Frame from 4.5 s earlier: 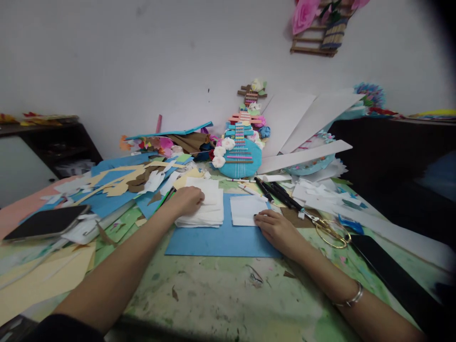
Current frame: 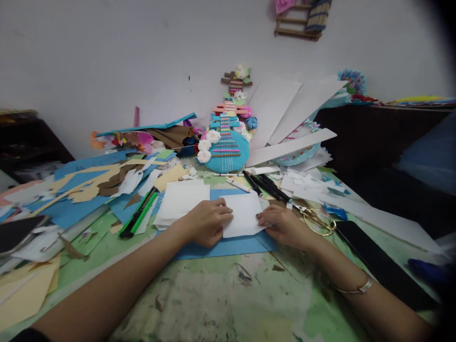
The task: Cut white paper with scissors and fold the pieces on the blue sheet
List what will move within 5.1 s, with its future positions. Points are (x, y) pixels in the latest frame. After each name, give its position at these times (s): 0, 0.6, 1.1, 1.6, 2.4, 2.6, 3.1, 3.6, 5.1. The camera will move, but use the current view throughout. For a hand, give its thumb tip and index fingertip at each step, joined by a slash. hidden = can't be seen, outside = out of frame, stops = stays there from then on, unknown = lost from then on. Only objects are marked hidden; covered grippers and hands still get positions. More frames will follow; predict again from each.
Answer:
left hand: (221, 227)/(226, 226) (228, 233)/(226, 238) (229, 227)/(230, 231) (227, 225)/(225, 228) (228, 226)/(221, 227) (228, 226)/(222, 226) (227, 227)/(242, 225) (229, 230)/(246, 231) (232, 232)/(242, 232)
right hand: (269, 228)/(259, 228) (265, 227)/(259, 231) (263, 224)/(261, 225) (263, 221)/(267, 226) (263, 222)/(267, 227) (263, 222)/(267, 226) (264, 223)/(262, 217) (264, 224)/(248, 230) (257, 231)/(243, 229)

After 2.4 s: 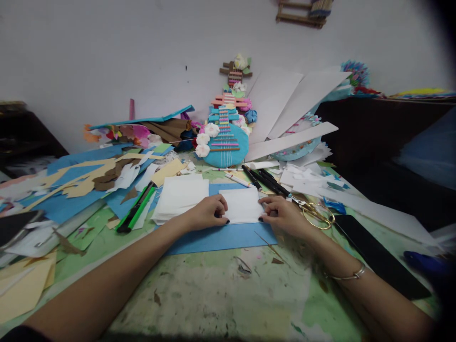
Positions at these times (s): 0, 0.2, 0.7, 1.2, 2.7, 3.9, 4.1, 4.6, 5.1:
left hand: (227, 220)/(220, 221) (228, 220)/(221, 221) (226, 222)/(242, 220) (229, 224)/(245, 225) (231, 226)/(242, 226) (232, 195)/(238, 198) (232, 195)/(239, 200) (225, 189)/(231, 185) (232, 180)/(237, 177)
right hand: (262, 217)/(266, 221) (262, 217)/(267, 221) (263, 217)/(261, 211) (263, 218)/(248, 224) (256, 225)/(243, 223) (273, 209)/(264, 211) stops

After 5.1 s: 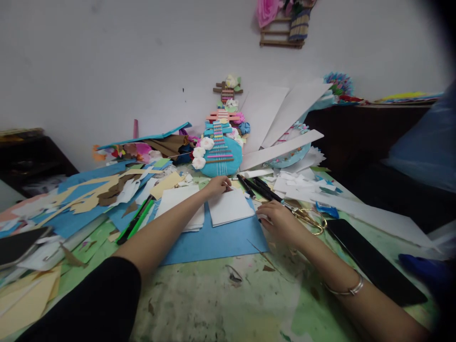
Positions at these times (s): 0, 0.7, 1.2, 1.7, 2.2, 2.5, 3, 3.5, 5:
white paper sheet: (176, 200) (176, 200) (176, 200) (176, 200) (176, 200) (176, 200) (177, 201) (218, 201) (222, 212)
thin white pencil: (232, 186) (222, 179) (220, 181) (220, 181) (220, 181) (220, 181) (220, 181) hidden hidden
left hand: (227, 189)/(232, 187) (212, 184)/(216, 184) (182, 215)/(187, 216) (230, 241)/(233, 223) (212, 241)/(215, 232) (191, 217)/(193, 216) (182, 210)/(183, 214) (235, 214)/(235, 215) (224, 228)/(225, 230)
right hand: (262, 218)/(256, 220) (258, 221)/(248, 213) (235, 242)/(229, 220) (238, 238)/(231, 221) (248, 230)/(248, 224) (248, 229)/(250, 228) (248, 220)/(243, 221) (249, 218)/(249, 223) (250, 219)/(248, 224)

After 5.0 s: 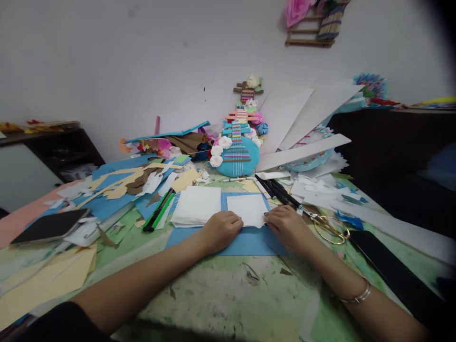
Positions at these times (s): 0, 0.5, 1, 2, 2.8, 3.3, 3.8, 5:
left hand: (242, 226)/(241, 229) (237, 225)/(239, 227) (236, 224)/(239, 226) (232, 222)/(230, 224) (231, 222)/(228, 224) (230, 223)/(242, 215) (231, 226)/(246, 227) (241, 228)/(243, 222)

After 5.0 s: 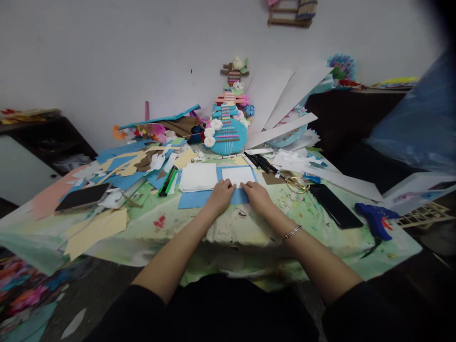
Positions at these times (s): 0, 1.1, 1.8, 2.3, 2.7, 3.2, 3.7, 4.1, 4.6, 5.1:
white paper sheet: (198, 177) (198, 177) (198, 177) (198, 177) (198, 177) (198, 177) (202, 175) (206, 161) (233, 174) (236, 173)
left hand: (233, 190)/(235, 187) (234, 194)/(238, 191) (233, 192)/(238, 185) (231, 193)/(232, 193) (229, 194)/(229, 196) (198, 186)/(200, 183) (196, 181)/(199, 183) (207, 165)/(211, 166) (236, 186)/(238, 186) (231, 184)/(233, 184)
right hand: (247, 192)/(241, 185) (242, 194)/(244, 190) (244, 194)/(246, 183) (244, 193)/(249, 184) (245, 193)/(253, 185) (246, 193)/(253, 185) (246, 192)/(252, 185) (249, 188)/(250, 169) (250, 184)/(246, 187) (252, 184)/(247, 185)

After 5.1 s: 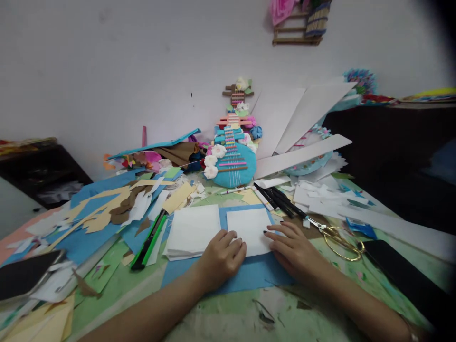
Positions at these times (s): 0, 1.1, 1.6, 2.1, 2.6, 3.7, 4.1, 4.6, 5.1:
left hand: (242, 250)/(245, 248) (232, 245)/(236, 249) (230, 247)/(235, 250) (237, 252)/(242, 248) (234, 246)/(243, 243) (246, 236)/(244, 219) (246, 261)/(249, 255) (240, 252)/(243, 254) (236, 244)/(236, 250)
right hand: (275, 248)/(267, 247) (279, 244)/(272, 243) (279, 243)/(272, 243) (277, 245)/(272, 246) (276, 247)/(272, 250) (276, 247)/(271, 250) (276, 248)/(273, 251) (277, 248)/(272, 249) (277, 242)/(277, 244)

